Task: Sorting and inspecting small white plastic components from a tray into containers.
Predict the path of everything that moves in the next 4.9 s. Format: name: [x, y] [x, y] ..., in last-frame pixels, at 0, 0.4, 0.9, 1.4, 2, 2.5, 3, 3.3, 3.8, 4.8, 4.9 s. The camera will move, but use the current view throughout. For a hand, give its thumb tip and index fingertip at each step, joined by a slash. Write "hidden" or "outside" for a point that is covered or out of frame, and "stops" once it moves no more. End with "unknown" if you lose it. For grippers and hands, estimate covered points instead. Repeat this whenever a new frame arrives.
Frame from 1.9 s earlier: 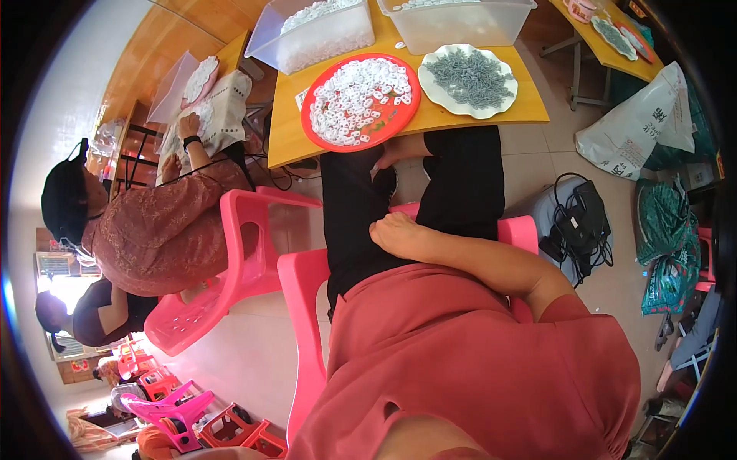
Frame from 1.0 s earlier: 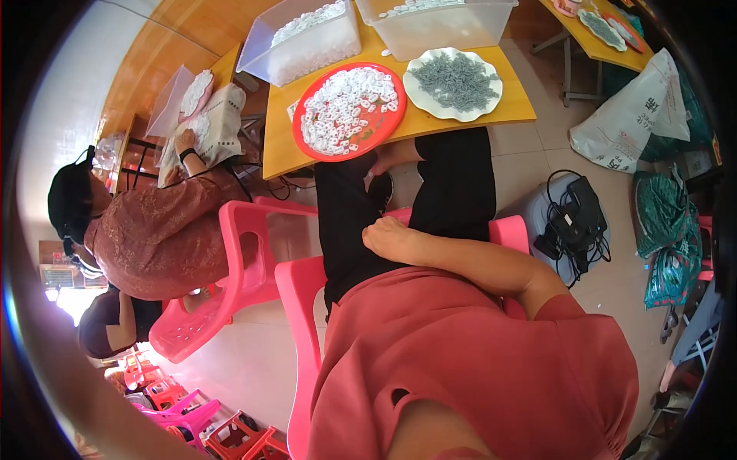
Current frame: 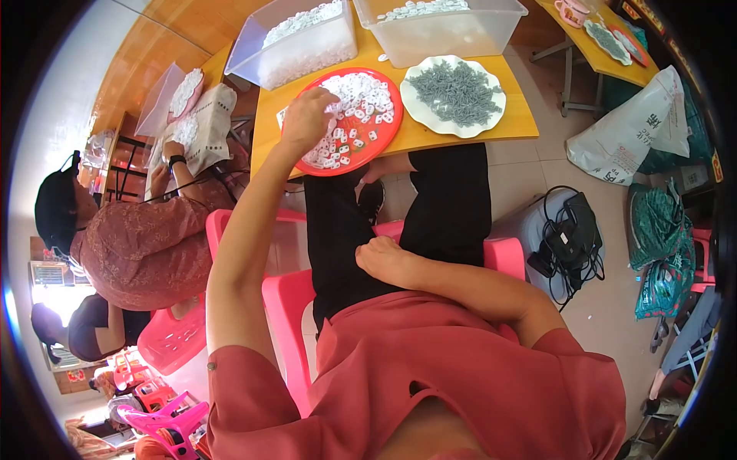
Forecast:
pinch of small grey metal springs: hidden hidden hidden hidden hidden [405, 108] [405, 107] hidden hidden [322, 186] [322, 186]
left hand: [339, 123]/[341, 112] [331, 144]/[327, 131] [319, 175]/[317, 170] [366, 242]/[365, 240] [355, 244]/[354, 243] stops
right hand: [375, 270]/[376, 268] [373, 267]/[374, 263] [372, 262]/[371, 254] [446, 112]/[452, 97] [420, 113]/[432, 106] [422, 100]/[442, 103] [426, 84]/[429, 99] [415, 100]/[429, 111] [333, 142]/[355, 136] [345, 150]/[346, 145] [346, 149]/[347, 144]

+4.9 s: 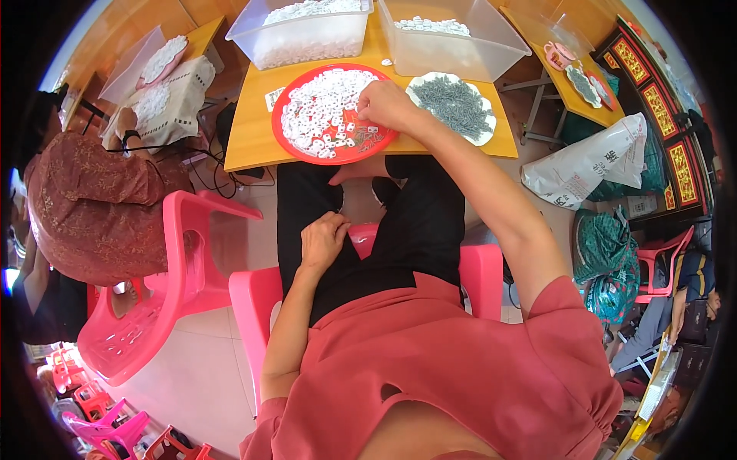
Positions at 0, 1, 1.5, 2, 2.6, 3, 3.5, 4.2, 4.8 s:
small white plastic shell with two holes: hidden hidden hidden hidden [340, 127] [342, 131] [345, 131] [348, 130] [331, 115]
left hand: [350, 233]/[347, 231] [347, 134]/[345, 127] [359, 135]/[358, 128] [358, 135]/[351, 129] [349, 140]/[346, 132] [351, 143]/[349, 136] unknown
right hand: [366, 125]/[368, 121] [376, 120]/[380, 118] [393, 112]/[391, 108] [379, 127]/[379, 126] [364, 135]/[375, 133] [366, 136]/[375, 136] [369, 144]/[378, 140] [356, 122]/[357, 123] [353, 119]/[354, 120]

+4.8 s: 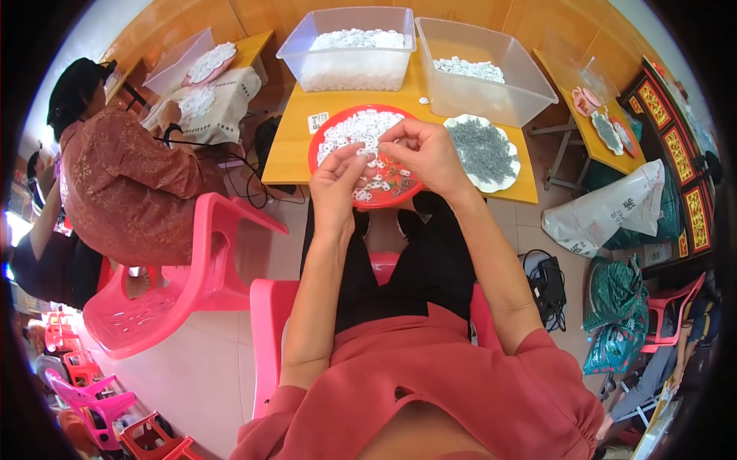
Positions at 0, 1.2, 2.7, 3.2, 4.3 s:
small white plastic shell with two holes: [368, 149] [382, 158] hidden hidden hidden
tiny metal spring: [379, 145] [394, 149] hidden hidden hidden
left hand: [364, 168]/[363, 154] [378, 172]/[379, 155] [434, 380]/[452, 347] outside outside/[471, 448]
right hand: [388, 156]/[388, 157] [404, 163]/[396, 143] [427, 154]/[421, 161] [425, 157]/[418, 163] [398, 168]/[395, 177]

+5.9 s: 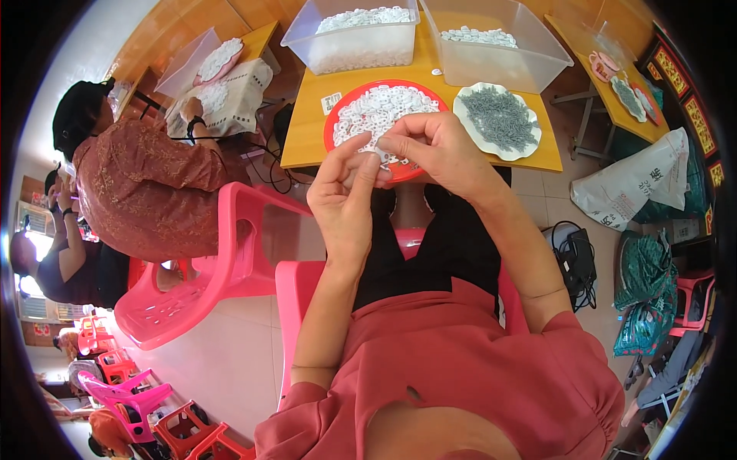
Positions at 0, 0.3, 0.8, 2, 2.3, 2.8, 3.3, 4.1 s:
small white plastic shell with two holes: [371, 149] [373, 152] [368, 155] [362, 153] [370, 140] [367, 156] [366, 163] [367, 165]
left hand: [377, 168]/[366, 145] [376, 172]/[369, 151] [370, 173]/[363, 159] [360, 167]/[354, 158] [369, 155]/[363, 147] [368, 170]/[363, 163] [367, 177]/[362, 170] [367, 178]/[362, 171]
right hand: [388, 149]/[390, 158] [384, 153]/[380, 157] [385, 162]/[381, 161] [438, 121]/[441, 117] [444, 131]/[444, 129] [428, 132]/[429, 130] [393, 144]/[395, 143] [391, 136]/[392, 140]

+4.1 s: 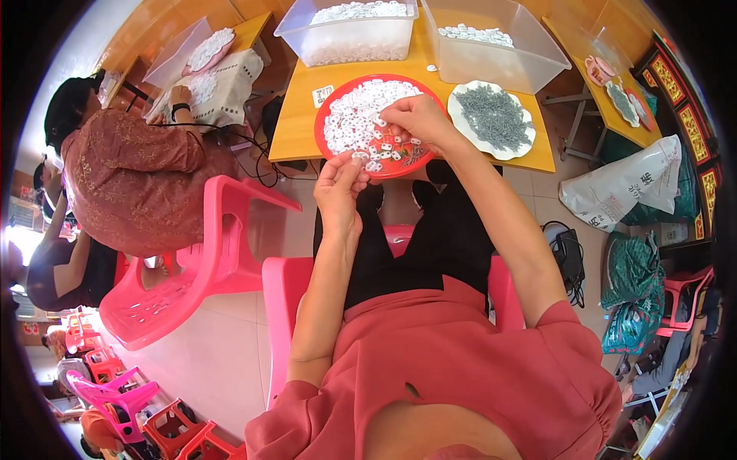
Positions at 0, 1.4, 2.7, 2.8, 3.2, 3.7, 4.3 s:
small white plastic shell with two holes: [358, 156] [366, 134] [374, 151] [374, 155] [369, 153] [372, 154] [363, 151]
small white plastic cover with two holes: [381, 121] [379, 127] [380, 147] [380, 151] [372, 149] [376, 152] [366, 149]
left hand: [358, 170]/[353, 162] [362, 152]/[356, 143] [381, 168]/[377, 146] [383, 172]/[381, 145] [379, 170]/[381, 145] [373, 168]/[378, 146] [350, 170]/[357, 141]
right hand: [385, 126]/[386, 131] [388, 139]/[373, 133] [392, 158]/[391, 164] [392, 161]/[393, 169] [386, 159]/[388, 173] [387, 156]/[388, 174] [379, 178]/[377, 155]

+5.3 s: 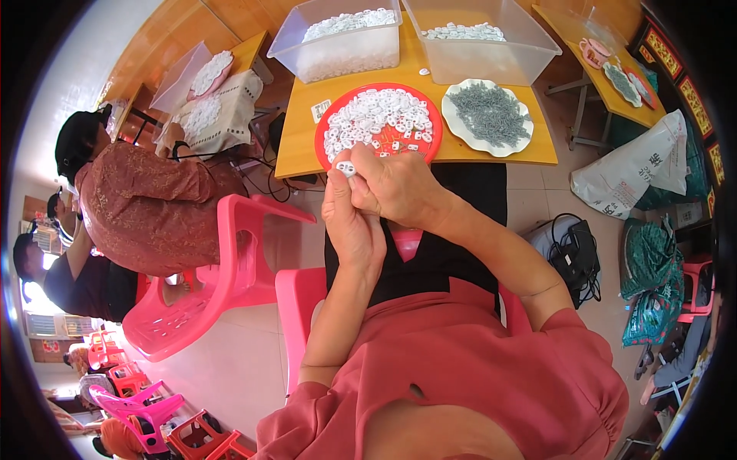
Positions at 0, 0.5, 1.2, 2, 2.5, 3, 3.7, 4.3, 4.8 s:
small white plastic shell with two holes: [344, 169] [344, 170] [334, 179] [380, 109] hidden hidden hidden hidden hidden
small white plastic cover with two holes: [346, 168] [346, 168] [336, 178] [382, 107] hidden hidden hidden hidden hidden
left hand: [331, 180]/[352, 161] [336, 187]/[345, 161] [336, 190]/[344, 170] [312, 185]/[340, 169] [343, 180]/[358, 173] [347, 180]/[361, 174] [357, 180]/[360, 171] stops
right hand: [355, 191]/[356, 172] [357, 176]/[358, 198] [356, 168]/[356, 205] [404, 141]/[401, 163] [423, 124]/[422, 123] [410, 140]/[412, 137] [369, 174]/[375, 175] [424, 155]/[428, 153] [408, 157]/[412, 154]

